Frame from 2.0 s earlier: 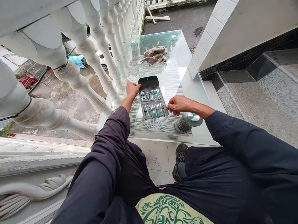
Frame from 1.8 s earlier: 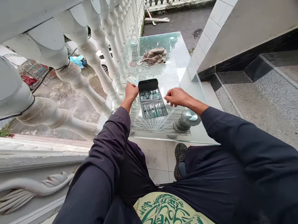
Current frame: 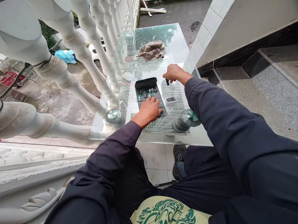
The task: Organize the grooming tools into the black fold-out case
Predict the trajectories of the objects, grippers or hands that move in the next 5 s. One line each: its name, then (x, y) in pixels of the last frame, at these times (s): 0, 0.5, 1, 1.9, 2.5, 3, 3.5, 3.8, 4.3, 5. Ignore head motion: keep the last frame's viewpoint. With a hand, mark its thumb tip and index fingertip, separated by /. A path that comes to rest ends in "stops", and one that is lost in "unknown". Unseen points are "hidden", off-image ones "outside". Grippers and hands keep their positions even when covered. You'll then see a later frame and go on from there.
large green nail clipper: (167, 82) (181, 80) hidden hidden hidden (188, 80) stops
medium green nail clipper: (152, 92) (152, 92) (152, 92) (152, 93) (163, 87) (184, 78) stops
small green nail clipper: (149, 93) (149, 93) (149, 93) (149, 93) (149, 93) (149, 93) (149, 93) (150, 94) (148, 90) (179, 78)
right hand: (166, 77)/(167, 79) (178, 75)/(181, 76) (171, 80)/(173, 81) (152, 90)/(153, 90) (160, 86)/(165, 82) (180, 76)/(181, 77) (153, 91)/(156, 90) (151, 94)/(151, 91) (147, 80)/(148, 81) (179, 76)/(180, 76)

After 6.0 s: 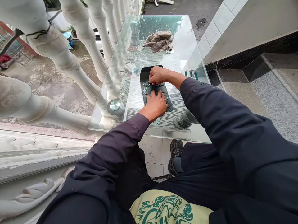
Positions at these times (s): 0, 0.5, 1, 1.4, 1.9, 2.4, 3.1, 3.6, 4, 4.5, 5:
cuticle nipper: (152, 86) (152, 87) (151, 87) (151, 86) (152, 85) (152, 83) (174, 63) (173, 69) stops
left hand: (166, 105)/(162, 95) (166, 105)/(162, 95) (165, 105)/(162, 94) (166, 105)/(162, 94) (166, 105)/(164, 96) (166, 105)/(164, 95) (165, 104)/(163, 95) (165, 104)/(161, 95) (165, 104)/(162, 95) (165, 104)/(161, 93) (141, 91)/(139, 93)
right hand: (152, 85)/(151, 85) (151, 83)/(148, 83) (149, 83)/(147, 82) (155, 79)/(156, 78) (152, 78)/(151, 81) (150, 75)/(149, 76) (177, 52)/(175, 59) (178, 62)/(180, 66) (157, 79)/(158, 81) (151, 89)/(148, 89) (150, 90)/(144, 92)

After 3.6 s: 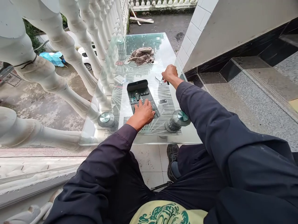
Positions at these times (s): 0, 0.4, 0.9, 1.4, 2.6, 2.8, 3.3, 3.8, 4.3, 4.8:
small scissors: hidden hidden hidden (135, 101) (136, 95) (142, 93) (153, 81) stops
left hand: (154, 111)/(150, 103) (154, 112)/(151, 103) (155, 112)/(150, 102) (131, 101)/(129, 103) (133, 99)/(131, 101) (139, 95)/(137, 98) (143, 109)/(137, 97) (132, 99)/(132, 98) stops
right hand: (161, 72)/(164, 75) (144, 89)/(145, 91) (140, 99)/(138, 98) (140, 99)/(134, 101) (136, 92)/(140, 99) (140, 93)/(144, 94) (155, 83)/(153, 84) (145, 89)/(144, 91) (144, 102)/(142, 104) (145, 102)/(143, 103)

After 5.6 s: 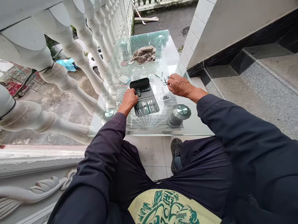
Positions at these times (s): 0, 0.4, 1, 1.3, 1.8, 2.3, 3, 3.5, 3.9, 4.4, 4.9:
short flat metal tweezers: hidden hidden hidden hidden hidden (137, 95) (141, 92) (145, 89) (149, 87) (156, 82) (156, 81)
left hand: (135, 96)/(136, 94) (135, 97)/(136, 94) (134, 98)/(136, 95) (134, 99)/(138, 101) (134, 105)/(138, 107) (137, 97)/(134, 98) (131, 103)/(132, 99) (145, 94)/(143, 95) (142, 91)/(142, 94) (128, 90)/(129, 91) (131, 93)/(129, 93)
right hand: (168, 85)/(166, 87) (170, 82)/(169, 85) (166, 82)/(162, 81) (152, 96)/(142, 93) (151, 100)/(144, 96) (152, 100)/(143, 96) (151, 100)/(143, 95) (145, 91)/(146, 94) (150, 91)/(151, 91) (155, 85)/(156, 82) unknown

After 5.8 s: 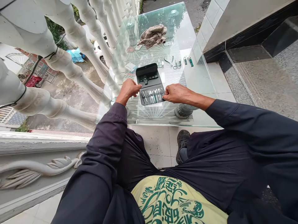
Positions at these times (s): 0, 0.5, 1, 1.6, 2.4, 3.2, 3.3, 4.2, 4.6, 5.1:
slim green-handled manicure tool: (143, 98) hidden hidden (145, 99) (128, 97) hidden hidden hidden hidden hidden
slim metal manicure pick: (146, 98) (146, 98) (146, 98) (146, 98) (146, 98) (150, 100) (151, 100) hidden hidden (147, 84)
left hand: (141, 89)/(139, 88) (141, 95)/(143, 91) (143, 94)/(145, 92) (144, 94)/(145, 95) (133, 89)/(132, 90) (142, 96)/(147, 96) (143, 95)/(147, 97) (144, 94)/(146, 98) (145, 93)/(146, 97) (143, 83)/(147, 86)
right hand: (165, 99)/(167, 101) (162, 101)/(164, 100) (160, 98)/(162, 96) (160, 86)/(161, 85) (164, 88)/(164, 88) (164, 89)/(161, 87) (163, 89)/(160, 86) (161, 89)/(160, 86) (159, 90)/(160, 86) (159, 92)/(160, 86)

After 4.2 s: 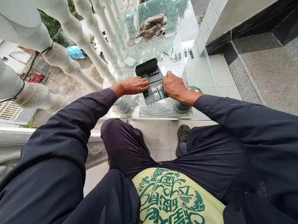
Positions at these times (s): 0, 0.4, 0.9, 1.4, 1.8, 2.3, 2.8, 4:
left hand: (143, 88)/(145, 93) (144, 88)/(145, 92) (142, 78)/(146, 80) (146, 88)/(145, 92) (147, 89)/(147, 93) (140, 83)/(138, 87) unknown

